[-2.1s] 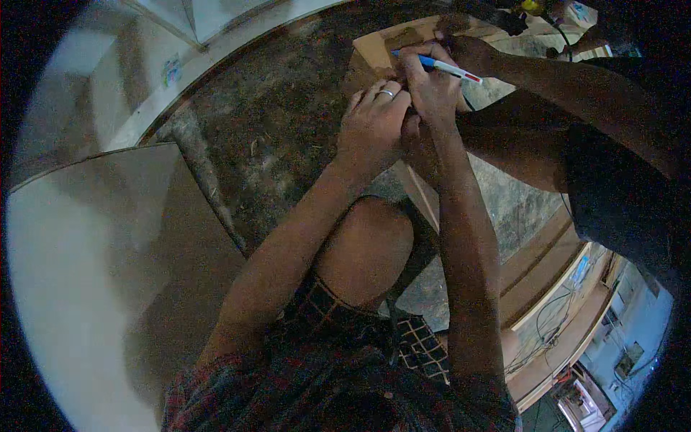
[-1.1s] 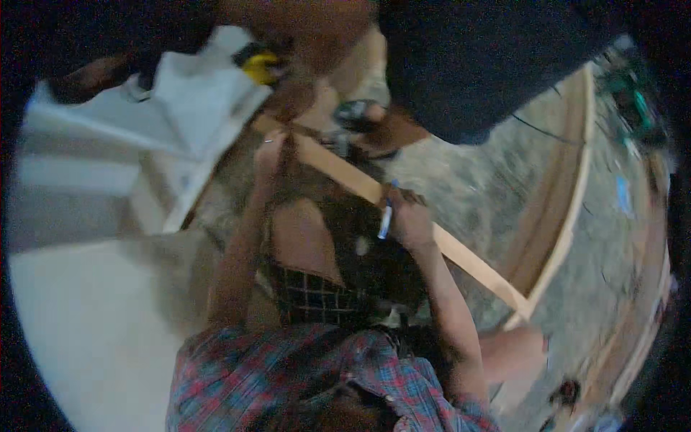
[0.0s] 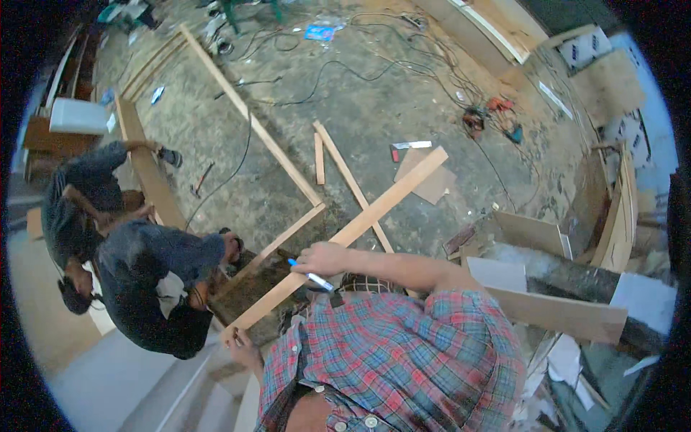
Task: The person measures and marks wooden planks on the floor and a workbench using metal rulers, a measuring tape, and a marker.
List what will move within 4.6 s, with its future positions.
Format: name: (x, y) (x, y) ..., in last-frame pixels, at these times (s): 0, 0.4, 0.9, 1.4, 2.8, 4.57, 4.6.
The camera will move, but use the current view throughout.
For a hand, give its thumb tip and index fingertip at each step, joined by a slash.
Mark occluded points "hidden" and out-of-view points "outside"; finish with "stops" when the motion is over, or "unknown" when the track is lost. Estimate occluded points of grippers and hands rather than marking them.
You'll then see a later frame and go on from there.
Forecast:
light wooden plank: (337, 244) (387, 235) (454, 243) (487, 215) (451, 243) (481, 256) (486, 254)
blue and white marker pen: (313, 276) (371, 242) (439, 230) (481, 209) (453, 256) (479, 250) (486, 250)
try square with red-tipped handle: (404, 148) (404, 148) (404, 148) (404, 148) (377, 172) hidden hidden
left hand: (238, 328)/(231, 325) (245, 272)/(240, 271) (318, 175)/(314, 170) (400, 115)/(395, 108) (414, 175)/(407, 172) (469, 148)/(474, 142) (477, 144)/(482, 138)
right hand: (309, 270)/(297, 265) (370, 237)/(363, 226) (443, 226)/(445, 216) (489, 205)/(488, 202) (460, 253)/(453, 256) (484, 243)/(482, 244) (491, 243)/(489, 243)

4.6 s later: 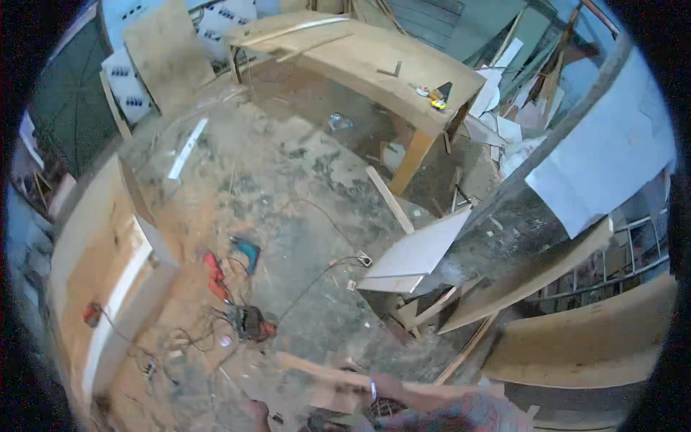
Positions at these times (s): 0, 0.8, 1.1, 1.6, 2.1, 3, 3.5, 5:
light wooden plank: (378, 388) (362, 223) (374, 170) (392, 100) (393, 88) (396, 94) (398, 95) outside
blue and white marker pen: (374, 390) (361, 233) (373, 177) (394, 106) (397, 91) (402, 98) (405, 98) (401, 88)
try square with red-tipped handle: hidden hidden hidden hidden (320, 48) (366, 59) (365, 59) (375, 46)
dark metal L-shaped square: (394, 71) (394, 71) (394, 71) (394, 71) (394, 71) (394, 71) (394, 71) (408, 81)
left hand: (258, 399)/(248, 387) (206, 280)/(204, 283) (202, 185)/(201, 195) (271, 137)/(272, 146) (319, 44)/(317, 48) (368, 57)/(363, 60) (358, 58)/(358, 56) outside
right hand: (364, 387)/(365, 378) (353, 223)/(368, 217) (367, 165)/(382, 164) (386, 100)/(396, 99) (392, 89)/(399, 86) (400, 98)/(408, 94) (403, 100)/(410, 94) (405, 87)/(412, 88)

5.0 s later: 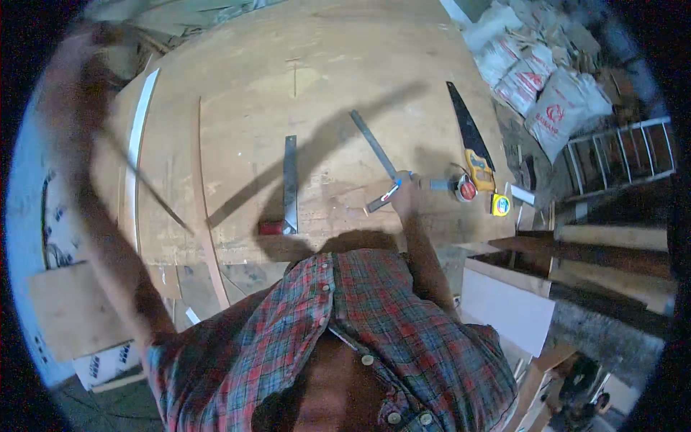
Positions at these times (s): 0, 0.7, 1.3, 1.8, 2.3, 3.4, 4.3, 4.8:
light wooden plank: (92, 92) (338, 181) (325, 198) (334, 201) (334, 199) (332, 197) (329, 197) (324, 198)
blue and white marker pen: (391, 191) (431, 269) (452, 302) (411, 223) (404, 230) (403, 228) (401, 230) (440, 213)
dark metal L-shaped square: (382, 160) (446, 237) (462, 258) (403, 176) (403, 174) (398, 167) (398, 165) (406, 159)
right hand: (393, 183)/(404, 176) (431, 256)/(436, 255) (453, 283)/(453, 279) (405, 206)/(409, 200) (405, 220)/(409, 211) (406, 218)/(406, 205) (404, 221)/(402, 209) (428, 203)/(424, 199)

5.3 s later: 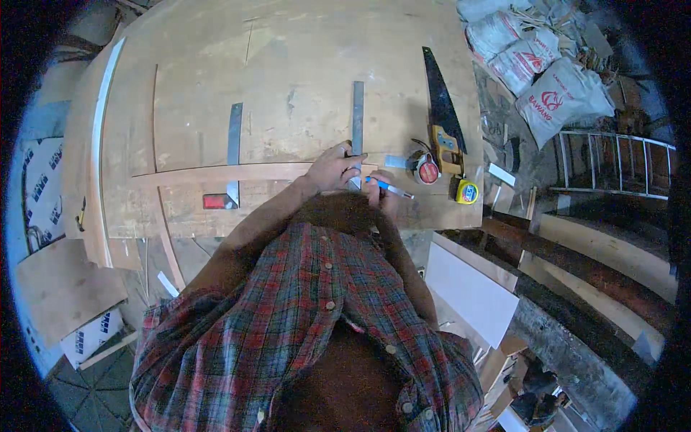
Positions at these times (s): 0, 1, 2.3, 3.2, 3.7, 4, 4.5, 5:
light wooden plank: (259, 172) (251, 173) (266, 172) (252, 172) (232, 175) (239, 175) (263, 177) (286, 195)
blue and white marker pen: (389, 187) (355, 210) (384, 200) (358, 195) (350, 175) (352, 179) (427, 192) (364, 208)
try square with red-tipped handle: (233, 157) (233, 157) (233, 157) (234, 158) (216, 214) (158, 288) (179, 274) (218, 178)
dark metal L-shaped square: (357, 135) (358, 140) (354, 145) (277, 75) stops
left hand: (357, 172)/(365, 155) (347, 163)/(366, 152) (335, 188)/(347, 176) (229, 208)/(219, 183) (218, 261)/(209, 242) (180, 299)/(169, 287) (187, 283)/(181, 281) (230, 213)/(223, 201)
right hand: (373, 178)/(373, 174) (356, 192)/(354, 183) (374, 183)/(371, 179) (348, 183)/(352, 165) (341, 171)/(339, 150) (345, 174)/(341, 154) (420, 181)/(409, 163) (363, 198)/(363, 183)

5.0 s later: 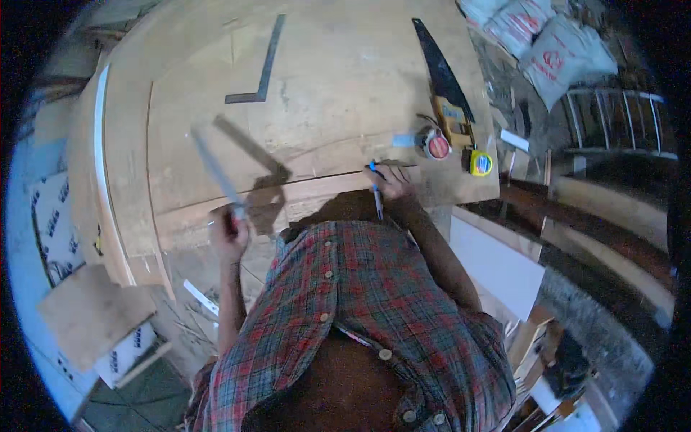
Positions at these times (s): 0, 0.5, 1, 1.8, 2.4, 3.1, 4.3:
light wooden plank: (294, 190) (307, 195) stops
blue and white marker pen: (376, 191) (413, 223) (387, 212) (394, 211) (394, 211) (426, 204) (412, 193)
try square with red-tipped handle: (223, 184) (376, 158) (392, 149) (389, 143) stops
left hand: (241, 215)/(233, 205) (362, 205)/(362, 188) (378, 204)/(393, 179) (372, 200)/(397, 173) (372, 200)/(391, 172) (378, 200)/(394, 171) (385, 204)/(396, 175)
right hand: (374, 182)/(371, 166) (418, 203)/(427, 193) (396, 200)/(399, 187) (397, 192)/(404, 185) (398, 193)/(404, 184) (418, 184)/(413, 179) (399, 184)/(399, 184)

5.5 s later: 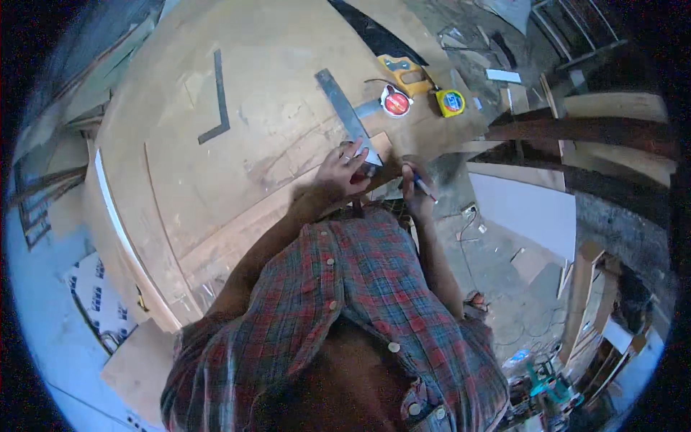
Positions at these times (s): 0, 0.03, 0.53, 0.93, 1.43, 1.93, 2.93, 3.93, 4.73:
light wooden plank: (283, 200) (283, 200) (281, 195) (275, 198) (233, 165) (164, 114) (244, 199) (251, 168) (241, 175)
blue and white marker pen: (423, 186) (420, 184) (386, 178) (435, 149) (432, 144) (396, 133) (428, 155) (435, 168) (412, 153)
try square with red-tipped handle: (352, 122) (351, 122) (352, 123) (378, 93) (371, 99) (346, 113) (366, 114) (362, 143) (342, 119)
left hand: (364, 179)/(364, 146) (364, 180)/(364, 148) (290, 203)/(278, 182) (283, 205)/(273, 186) (245, 175)/(228, 160) (197, 112)/(170, 99) (174, 227)/(183, 224) (236, 160)/(218, 153) (273, 171)/(251, 160)
right hand: (402, 165)/(401, 164) (401, 166)/(402, 163) (373, 164)/(381, 156) (413, 129)/(419, 123) (410, 131)/(413, 129) (383, 121)/(386, 122) (404, 141)/(407, 141) (408, 162)/(412, 161) (396, 143)/(401, 128)

